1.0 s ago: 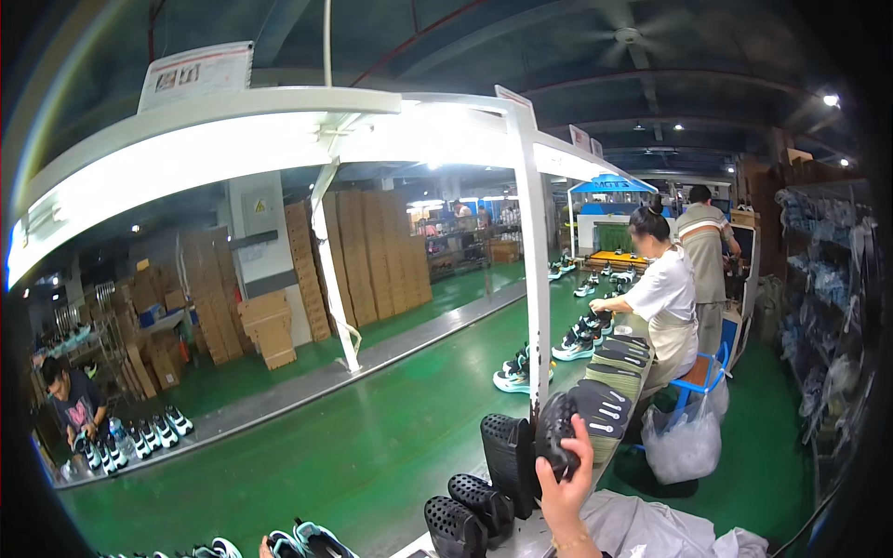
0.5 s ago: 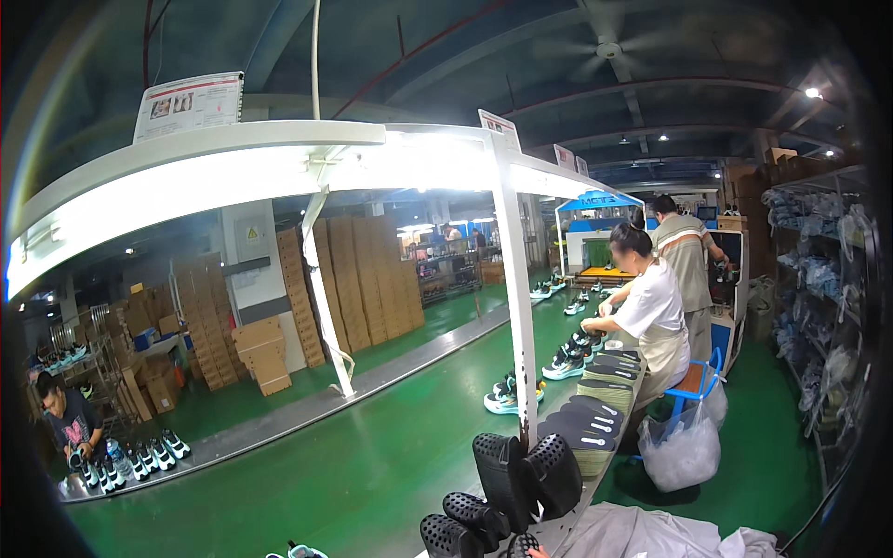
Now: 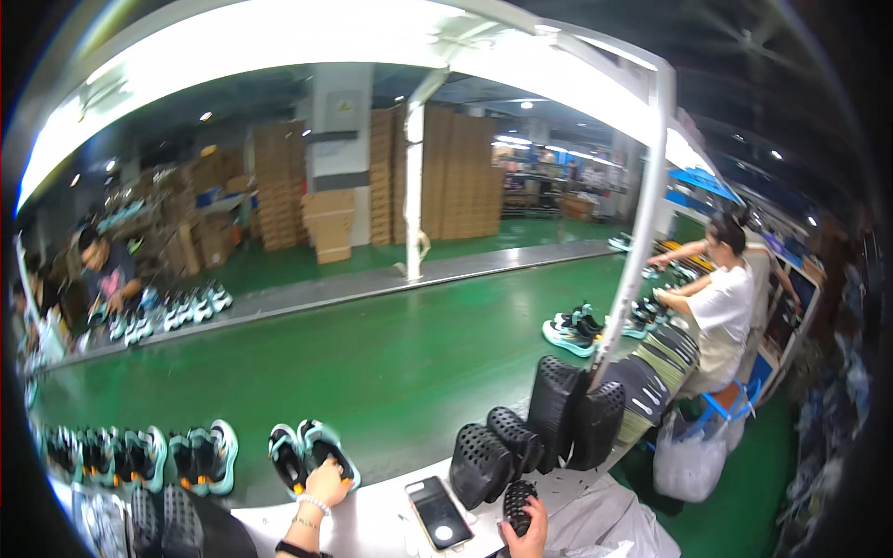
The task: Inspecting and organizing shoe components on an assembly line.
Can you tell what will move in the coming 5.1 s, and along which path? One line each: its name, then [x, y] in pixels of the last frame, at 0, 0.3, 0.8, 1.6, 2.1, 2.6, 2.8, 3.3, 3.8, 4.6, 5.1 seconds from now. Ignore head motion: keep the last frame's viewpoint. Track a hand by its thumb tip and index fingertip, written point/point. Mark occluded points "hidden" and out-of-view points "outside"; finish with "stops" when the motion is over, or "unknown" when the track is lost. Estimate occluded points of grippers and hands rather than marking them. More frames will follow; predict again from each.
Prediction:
black perforated shoe insert: [519, 505] [551, 510] [335, 464] hidden hidden hidden hidden hidden hidden hidden hidden
black and mint sneaker (left shoe): [287, 458] [287, 458] [287, 458] [270, 456] [266, 451] hidden hidden hidden [235, 457] [190, 466] [190, 466]
black and mint sneaker (right shoe): [328, 451] [308, 457] [296, 453] [291, 449] [303, 450] hidden hidden hidden [277, 458] [220, 463] [220, 463]
left hand: [354, 483]/[342, 473] [357, 487]/[351, 473] [343, 486]/[328, 468] [323, 495]/[316, 480] [314, 485]/[303, 472] [270, 453]/[254, 433] [281, 453]/[260, 431] [276, 454]/[251, 434] [274, 479]/[248, 455] [341, 492]/[351, 488] [353, 485]/[368, 489]
right hand: [505, 525]/[526, 508] [547, 535]/[573, 516] [339, 467]/[352, 443] [302, 451]/[305, 451] [286, 473]/[282, 446] outside/[350, 553] stops

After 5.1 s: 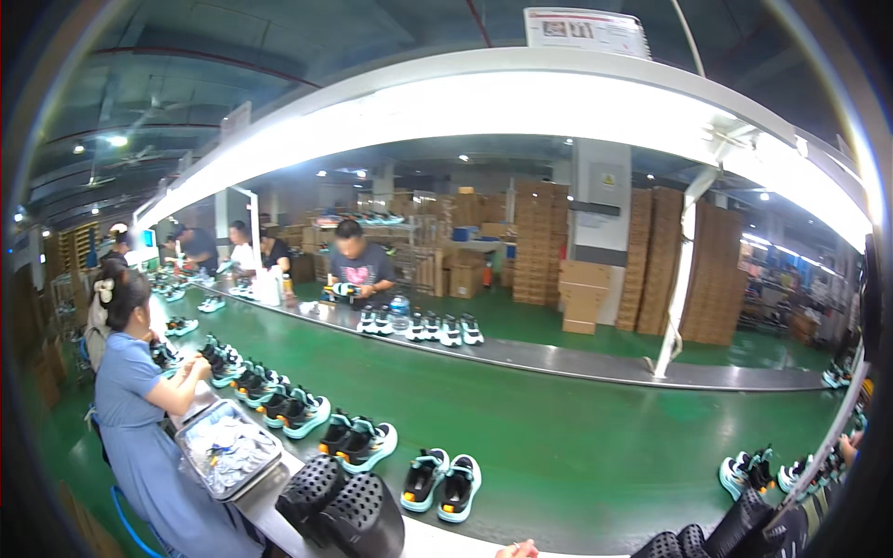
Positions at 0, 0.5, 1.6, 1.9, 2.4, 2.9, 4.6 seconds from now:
left hand: [525, 540]/[533, 549] [521, 541]/[529, 557] outside/[531, 555] outside/[533, 552] [530, 555]/[532, 550] outside/[529, 552] [535, 557]/[535, 556]

